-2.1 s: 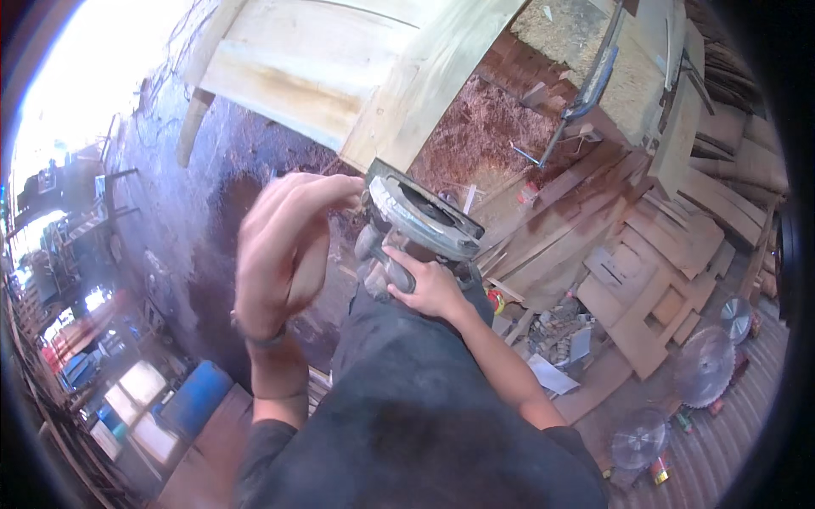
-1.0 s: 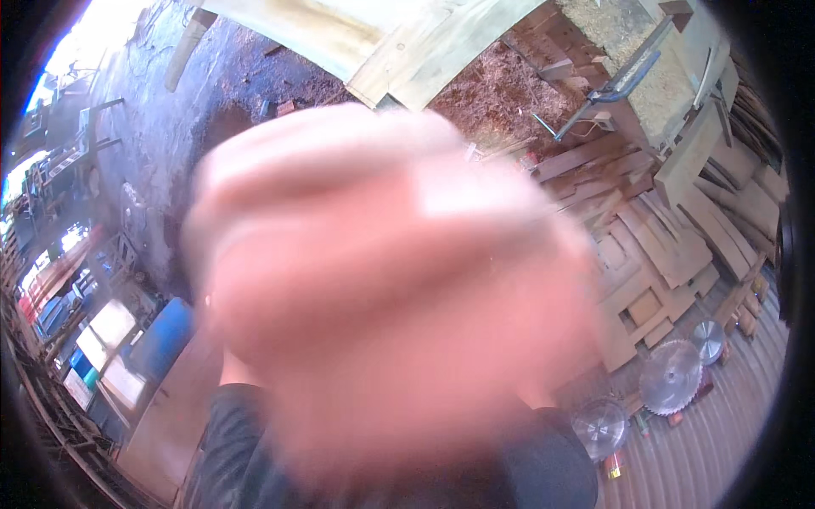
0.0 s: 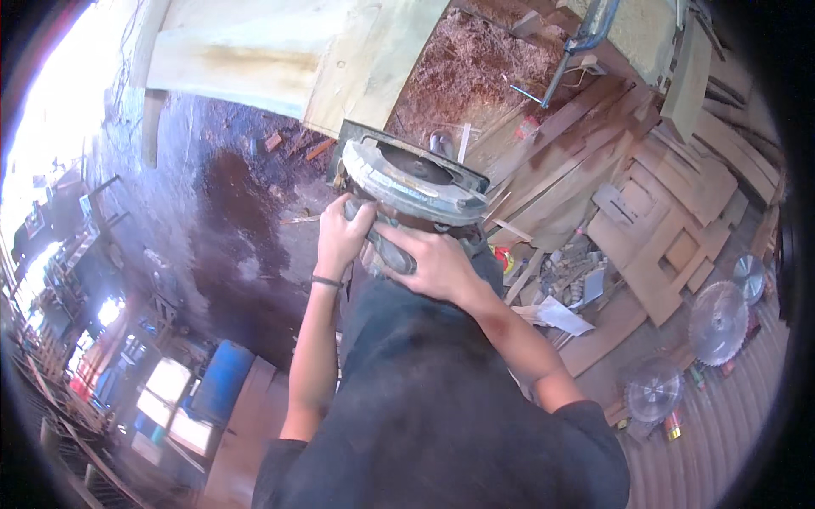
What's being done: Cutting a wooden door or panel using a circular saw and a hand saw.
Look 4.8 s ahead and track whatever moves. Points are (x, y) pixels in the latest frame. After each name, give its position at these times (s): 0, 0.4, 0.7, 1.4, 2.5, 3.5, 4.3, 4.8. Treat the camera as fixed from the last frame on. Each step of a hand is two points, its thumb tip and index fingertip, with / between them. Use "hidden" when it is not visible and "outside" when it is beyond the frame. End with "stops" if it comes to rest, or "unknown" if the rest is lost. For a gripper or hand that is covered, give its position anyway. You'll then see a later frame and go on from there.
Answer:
circular saw: (407, 193) (409, 206) (406, 208) (401, 207) (395, 208) (393, 196) (389, 193) (386, 194)
left hand: (372, 203)/(365, 205) (364, 218)/(364, 216) (360, 221)/(361, 214) (351, 217)/(356, 212) (345, 219)/(349, 216) (344, 202)/(344, 205) (340, 197)/(340, 204) (334, 198)/(336, 208)
right hand: (387, 267)/(379, 222) (394, 287)/(372, 239) (395, 287)/(372, 240) (387, 287)/(367, 237) (380, 288)/(360, 239) (372, 268)/(355, 225) (367, 266)/(349, 220) (363, 266)/(346, 220)

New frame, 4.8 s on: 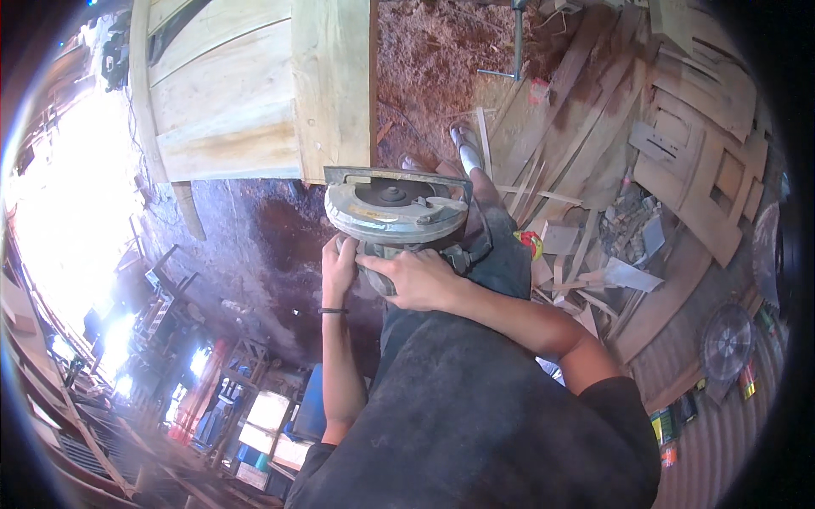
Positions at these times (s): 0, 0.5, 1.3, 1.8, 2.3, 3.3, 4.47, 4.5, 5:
circular saw: (395, 220) (390, 220) (381, 217) (376, 217) (373, 218) (373, 219) (369, 217) stops
left hand: (351, 237)/(358, 244) (347, 236)/(354, 243) (337, 233)/(344, 241) (333, 232)/(341, 239) (331, 232)/(339, 239) (329, 231)/(337, 238) (325, 229)/(331, 240) stops
right hand: (388, 292)/(363, 257) (385, 292)/(358, 257) (374, 288)/(349, 256) (368, 287)/(345, 256) (359, 288)/(341, 256) (357, 287)/(339, 257) stops

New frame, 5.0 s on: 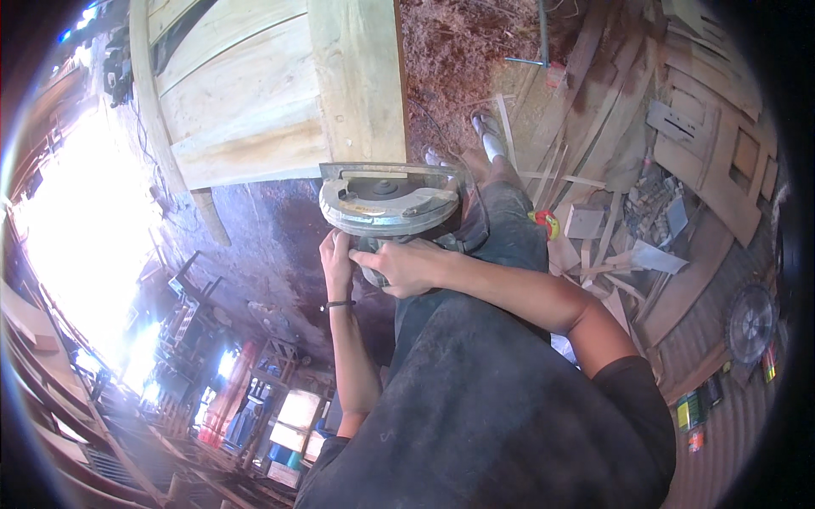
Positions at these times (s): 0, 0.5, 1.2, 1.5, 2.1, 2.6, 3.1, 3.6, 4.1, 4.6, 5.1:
circular saw: (388, 213) (390, 211) (382, 210) (379, 210) (360, 207) (323, 200) (319, 255) (357, 321) (352, 338) (293, 336) (231, 325)
left hand: (344, 229)/(352, 237) (345, 229)/(355, 236) (338, 226)/(346, 235) (333, 226)/(345, 230) (318, 223)/(327, 232) (283, 219)/(294, 222) (298, 272)/(307, 269) (357, 336)/(364, 330) (362, 354)/(370, 348) (306, 352)/(314, 347) (236, 338)/(242, 336)
right hand: (388, 280)/(357, 253) (389, 279)/(358, 251) (383, 278)/(350, 249) (379, 277)/(346, 248) (359, 272)/(328, 247) (318, 262)/(292, 242) (332, 302)/(302, 286) (383, 348)/(356, 345) (376, 357)/(359, 363) (307, 352)/(295, 358) (248, 336)/(234, 340)

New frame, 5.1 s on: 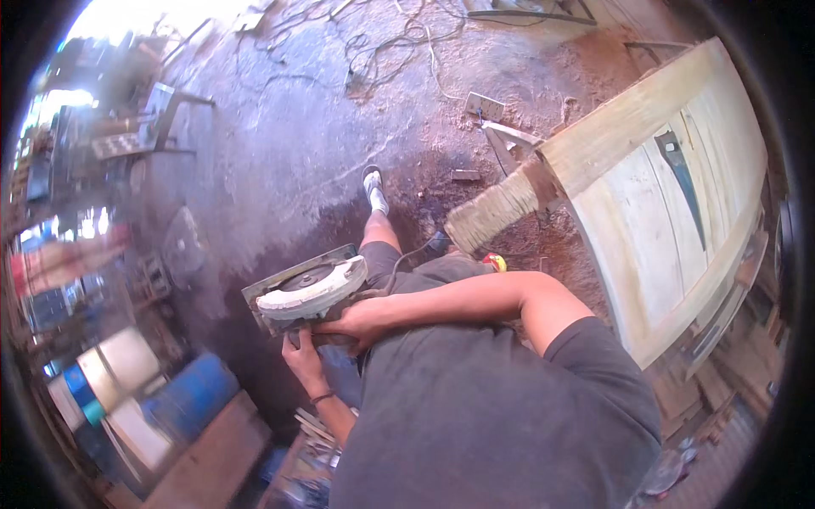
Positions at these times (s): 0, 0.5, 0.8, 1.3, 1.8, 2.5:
circular saw: (312, 296) (278, 134) (326, 67) outside (535, 81) (580, 51)
left hand: (302, 322)/(297, 322) (254, 132)/(248, 144) (245, 64)/(250, 66) (394, 25)/(409, 26) outside outside/(574, 1)
right hand: (355, 350)/(306, 327) (254, 181)/(262, 144) (295, 80)/(325, 61) outside (587, 98)/(579, 96) (598, 65)/(588, 61)

